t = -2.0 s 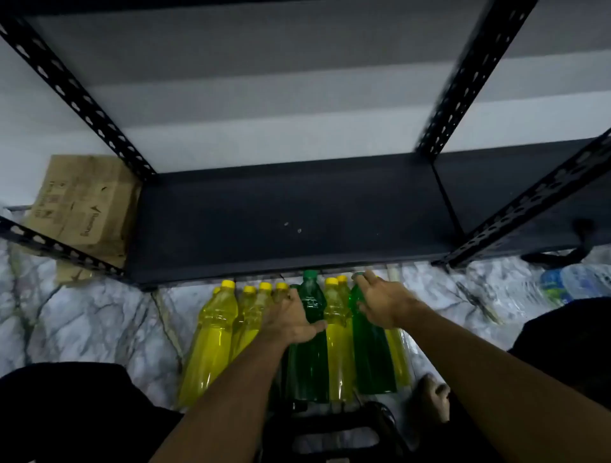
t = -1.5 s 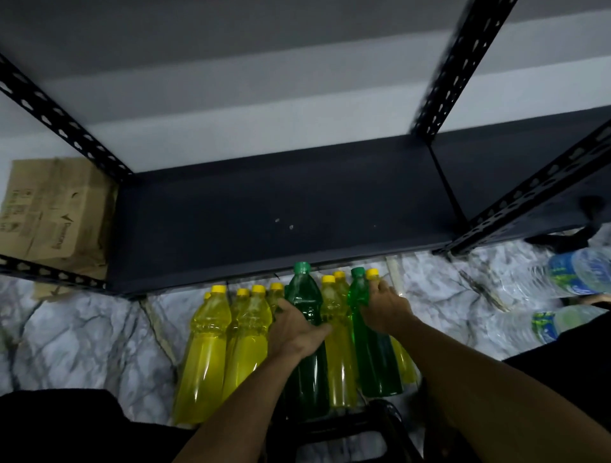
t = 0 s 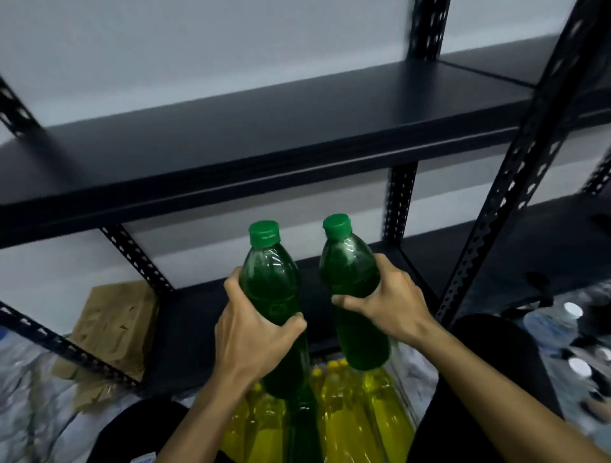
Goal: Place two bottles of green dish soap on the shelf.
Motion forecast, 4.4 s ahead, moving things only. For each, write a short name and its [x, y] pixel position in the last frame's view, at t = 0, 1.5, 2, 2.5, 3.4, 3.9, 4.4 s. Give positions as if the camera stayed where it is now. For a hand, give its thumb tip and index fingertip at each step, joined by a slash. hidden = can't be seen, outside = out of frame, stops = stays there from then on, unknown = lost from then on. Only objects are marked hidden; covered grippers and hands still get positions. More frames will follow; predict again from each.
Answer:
green dish soap bottle: [275, 310] outside outside [246, 7] outside [263, 0] outside
green dish soap bottle: [352, 292] outside outside outside outside outside outside
left hand: [303, 317]/[254, 267] outside [285, 50]/[223, 22] [261, 80]/[239, 59] [292, 82]/[236, 50] [285, 94]/[242, 58] [315, 102]/[278, 65]
right hand: [331, 298]/[356, 262] outside [290, 58]/outside [336, 61]/[333, 14] [330, 65]/[364, 21] [341, 79]/[364, 10] [337, 91]/[366, 28]

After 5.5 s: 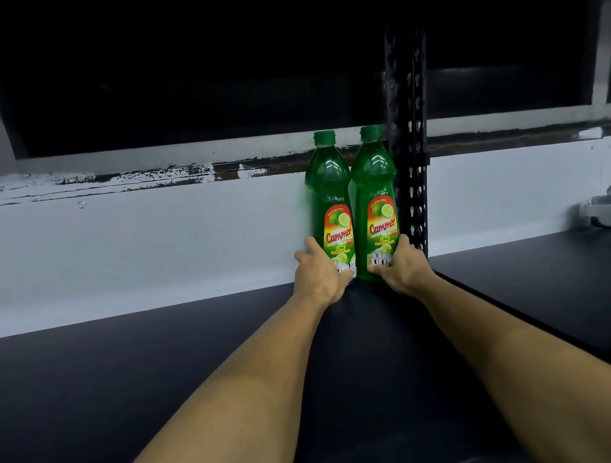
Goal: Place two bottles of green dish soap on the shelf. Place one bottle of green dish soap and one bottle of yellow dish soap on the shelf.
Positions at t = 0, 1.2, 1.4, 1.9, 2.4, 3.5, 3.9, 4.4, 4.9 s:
green dish soap bottle: [331, 208] [333, 209] [333, 210] [315, 188] stops
left hand: [349, 272]/[317, 245] [348, 271]/[315, 249] [353, 270]/[308, 249] [301, 303]/[261, 265] outside outside outside outside outside
right hand: [368, 267]/[392, 247] [367, 267]/[394, 238] [367, 265]/[407, 231] [340, 293]/[364, 247] outside/[123, 392] outside outside outside outside

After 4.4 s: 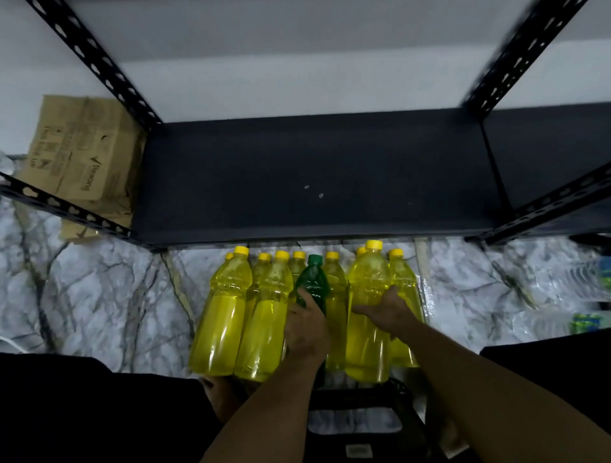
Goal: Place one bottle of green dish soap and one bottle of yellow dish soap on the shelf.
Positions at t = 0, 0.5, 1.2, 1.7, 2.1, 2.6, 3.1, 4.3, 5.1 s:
green dish soap bottle: [311, 317] [314, 314] [316, 223] hidden hidden hidden hidden hidden hidden
yellow dish soap bottle: [369, 313] [377, 293] [438, 195] hidden hidden hidden hidden hidden hidden
left hand: [320, 325]/[294, 287] [335, 320]/[297, 289] [348, 246]/[268, 158] unknown
right hand: [351, 305]/[394, 285] [356, 294]/[385, 261] [393, 217]/[442, 153] unknown

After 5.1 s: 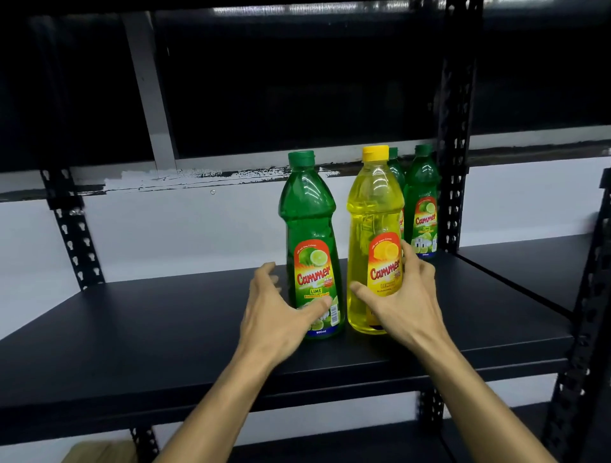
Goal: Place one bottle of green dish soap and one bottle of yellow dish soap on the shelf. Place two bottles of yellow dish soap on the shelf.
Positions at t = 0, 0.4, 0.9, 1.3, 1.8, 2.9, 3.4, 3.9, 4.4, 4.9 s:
green dish soap bottle: [311, 245] [316, 236] [322, 219] [321, 214] [318, 213] [317, 211] [316, 216] stops
yellow dish soap bottle: [375, 241] [369, 232] [362, 215] [358, 211] [355, 210] stops
left hand: [329, 299]/[273, 260] [337, 291]/[300, 266] [338, 260]/[308, 243] [334, 252]/[308, 236] [331, 251]/[306, 234] [330, 252]/[303, 235] [311, 293]/[291, 268] outside/[271, 394] outside outside
right hand: [350, 283]/[403, 238] [352, 278]/[393, 230] [350, 251]/[381, 221] [349, 243]/[376, 218] [347, 242]/[378, 214] [345, 244]/[379, 213] [330, 278]/[345, 253] [309, 431]/[315, 384] outside outside

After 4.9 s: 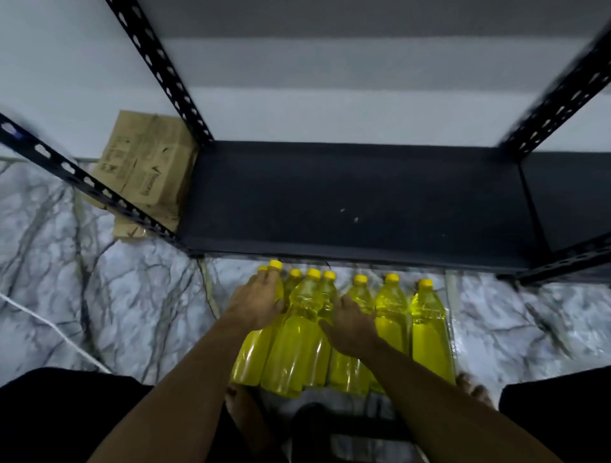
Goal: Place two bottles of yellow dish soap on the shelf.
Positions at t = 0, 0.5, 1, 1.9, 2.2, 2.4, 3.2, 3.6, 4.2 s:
yellow dish soap bottle: [258, 327] [258, 327] [255, 316] [396, 273] hidden hidden hidden hidden hidden
yellow dish soap bottle: [295, 334] [295, 334] [309, 312] [534, 269] hidden hidden hidden hidden hidden
left hand: [285, 298]/[277, 271] [266, 304]/[254, 280] [287, 315]/[247, 289] [374, 244]/[313, 194] [460, 200]/[373, 114] outside unknown
right hand: [320, 317]/[335, 293] [274, 322]/[326, 294] [297, 316]/[341, 275] [396, 253]/[509, 167] [508, 234]/outside unknown

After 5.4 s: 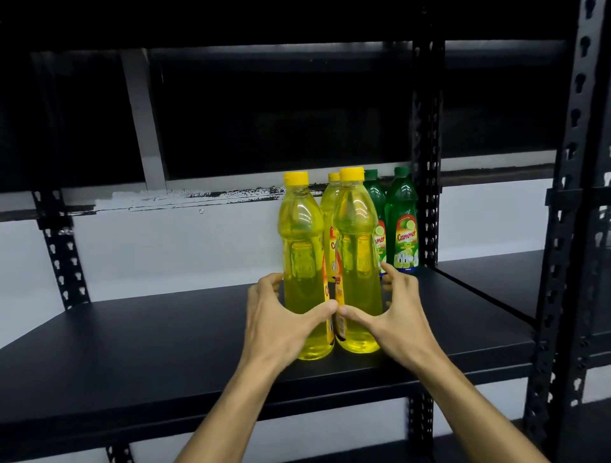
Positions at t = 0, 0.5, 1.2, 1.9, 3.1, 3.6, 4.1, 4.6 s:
yellow dish soap bottle: [305, 266] [305, 265] [308, 262] [310, 262] [382, 230] stops
yellow dish soap bottle: [357, 261] [364, 258] [366, 255] [366, 256] [418, 228] stops
left hand: [336, 303]/[285, 270] [319, 307]/[284, 283] [318, 308]/[288, 282] [334, 319]/[285, 280] [402, 276]/[367, 256] [403, 273]/[368, 253] [403, 272]/[366, 253] [400, 274]/[349, 251]
right hand: [340, 307]/[381, 256] [361, 306]/[383, 274] [364, 305]/[384, 270] [347, 319]/[377, 264] [408, 276]/[428, 256] [409, 271]/[430, 252] [410, 271]/[430, 251] [408, 272]/[442, 253]

